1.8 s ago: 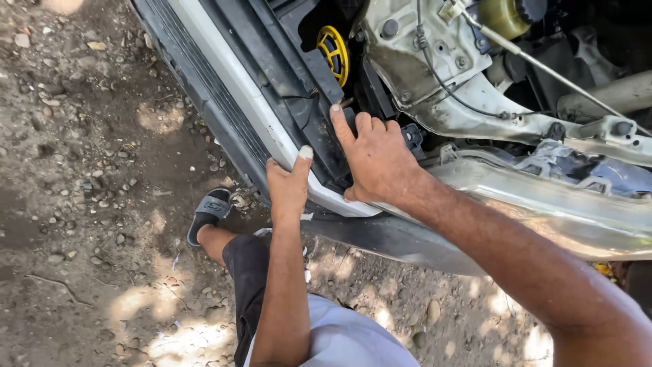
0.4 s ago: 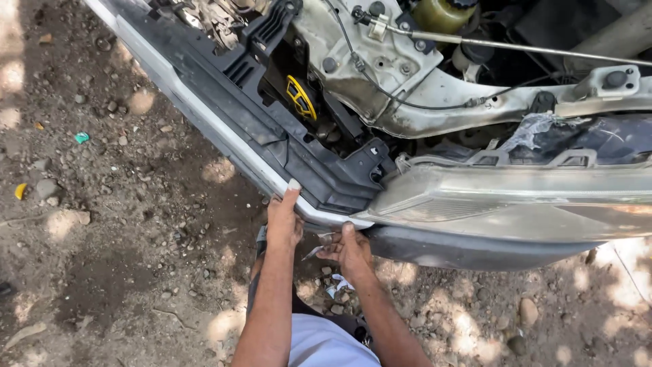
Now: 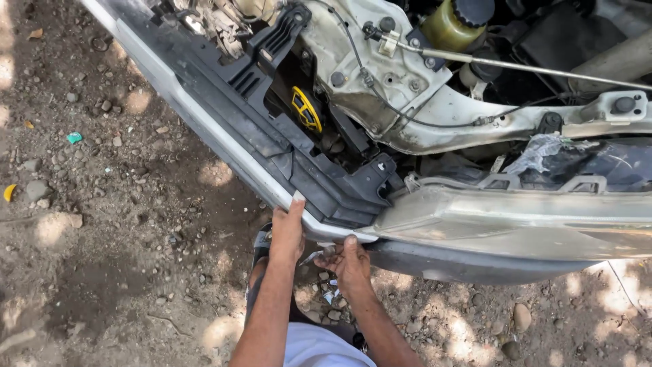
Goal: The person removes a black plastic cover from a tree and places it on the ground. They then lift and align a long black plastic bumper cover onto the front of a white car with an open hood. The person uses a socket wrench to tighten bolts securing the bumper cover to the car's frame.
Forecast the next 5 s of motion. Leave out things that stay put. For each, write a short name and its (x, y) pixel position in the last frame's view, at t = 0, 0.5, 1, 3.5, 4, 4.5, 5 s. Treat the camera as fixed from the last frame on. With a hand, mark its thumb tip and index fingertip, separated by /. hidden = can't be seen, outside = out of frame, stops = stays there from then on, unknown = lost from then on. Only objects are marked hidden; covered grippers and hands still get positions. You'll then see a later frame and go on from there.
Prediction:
black plastic grille bumper cover with silver trim: (234, 127) (214, 86) (228, 63) hidden hidden (155, 28) (181, 37)
left hand: (295, 201)/(294, 202) (332, 197)/(342, 148) (365, 182)/(404, 141) unknown
right hand: (353, 240)/(334, 240) (357, 242)/(341, 237) (358, 241)/(341, 236) outside outside unknown

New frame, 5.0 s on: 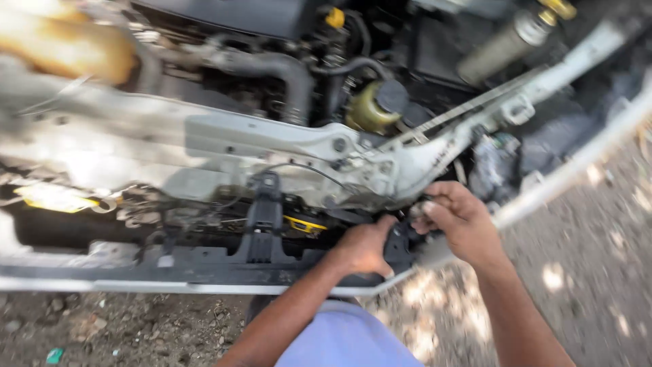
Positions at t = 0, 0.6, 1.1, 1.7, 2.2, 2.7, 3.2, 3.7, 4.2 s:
right hand: (433, 202)/(430, 189) (405, 245)/(405, 234) (402, 243)/(405, 234) (396, 240)/(409, 230) (406, 242)/(406, 234) (402, 245)/(407, 233) (400, 241)/(408, 233) (399, 242)/(408, 233) (405, 244)/(407, 235)

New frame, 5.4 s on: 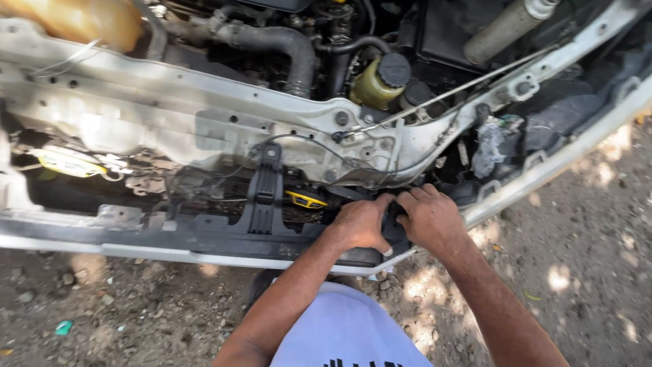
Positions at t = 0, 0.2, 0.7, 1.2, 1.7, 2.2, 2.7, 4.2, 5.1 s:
Y-shaped metal socket wrench: hidden hidden hidden hidden hidden outside outside outside (444, 203)
right hand: (402, 216)/(407, 206) (404, 215)/(405, 206) (404, 217)/(407, 207) (402, 216)/(405, 206) (404, 214)/(405, 204) (402, 213)/(406, 207) (399, 208)/(403, 205) outside (415, 211)/(415, 200)

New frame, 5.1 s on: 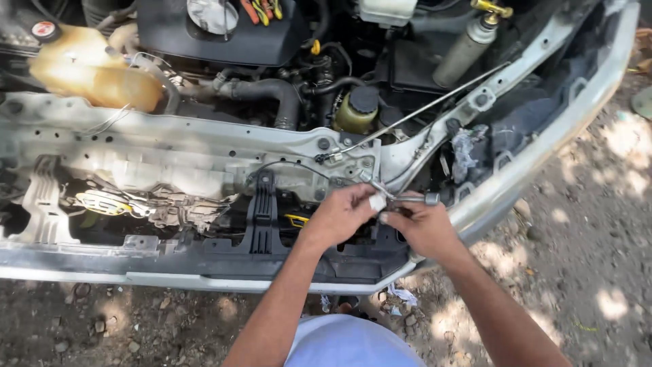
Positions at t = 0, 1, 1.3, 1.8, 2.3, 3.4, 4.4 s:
Y-shaped metal socket wrench: (392, 198) (386, 218) (384, 219) (387, 238) (391, 251) (417, 261) (403, 262)
left hand: (381, 209)/(383, 189) (381, 234)/(380, 210) (388, 227)/(387, 214) (396, 232)/(391, 220) (391, 227)/(395, 217) (394, 231)/(394, 221) (340, 284)/(330, 270)
right hand: (388, 216)/(388, 208) (398, 221)/(396, 208) (401, 222)/(398, 209) (399, 226)/(401, 217) (413, 230)/(391, 220) (421, 234)/(395, 244) (394, 236)/(410, 222)

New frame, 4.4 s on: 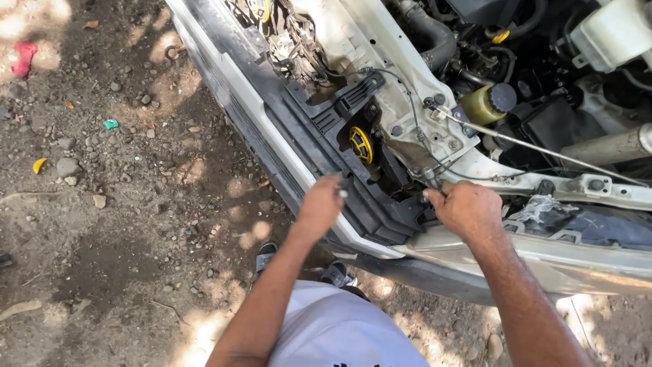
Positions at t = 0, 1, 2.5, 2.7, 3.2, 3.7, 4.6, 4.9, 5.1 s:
black plastic grille bumper cover with silver trim: (270, 107) (270, 107) (265, 88) (255, 76) (266, 92) (270, 90) (272, 92) (275, 87) (276, 87)
Y-shaped metal socket wrench: (432, 194) (369, 200) (338, 211) (333, 203) (329, 197) (330, 194) (329, 196) (323, 196) (324, 193)
left hand: (344, 198)/(348, 183) (320, 202)/(331, 188) (376, 169)/(379, 151) (372, 184)/(371, 170) (350, 185)/(360, 177) (344, 179)/(363, 176) (343, 180)/(349, 170) stops
right hand: (425, 195)/(445, 201) (362, 207)/(368, 195) (340, 197)/(336, 194) (341, 192)/(333, 192) (342, 192)/(332, 191) (342, 188)/(333, 188) (340, 188)/(330, 191) (332, 187)/(328, 185) (335, 187)/(327, 186)

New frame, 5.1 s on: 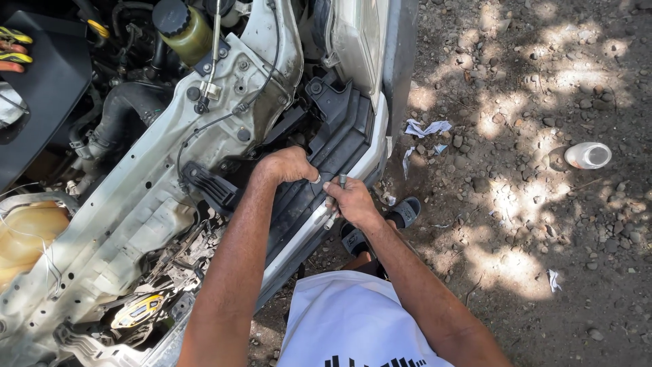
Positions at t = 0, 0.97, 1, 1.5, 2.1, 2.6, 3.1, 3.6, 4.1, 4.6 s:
black plastic grille bumper cover with silver trim: (234, 260) (231, 256) (231, 258) (226, 265) (232, 265) (265, 263) (274, 274) (277, 270) (248, 266) (198, 287)
Y-shaped metal socket wrench: (335, 196) (336, 183) (336, 185) (335, 189) (325, 203) (359, 218) (330, 239) (341, 217) (352, 207) (355, 187)
left hand: (314, 182)/(302, 177) (311, 181)/(302, 177) (313, 181)/(302, 177) (327, 164)/(305, 170) (324, 175)/(310, 171) (324, 177)/(310, 176) (320, 182)/(305, 175) (317, 181)/(304, 175) (314, 177)/(303, 166) (326, 175)/(311, 166)
right hand: (326, 186)/(327, 193) (323, 178)/(328, 184) (322, 178)/(328, 185) (323, 180)/(329, 188) (316, 195)/(320, 205) (353, 205)/(347, 201) (319, 237)/(319, 200) (329, 221)/(332, 188) (335, 199)/(331, 180) (349, 189)/(343, 171)

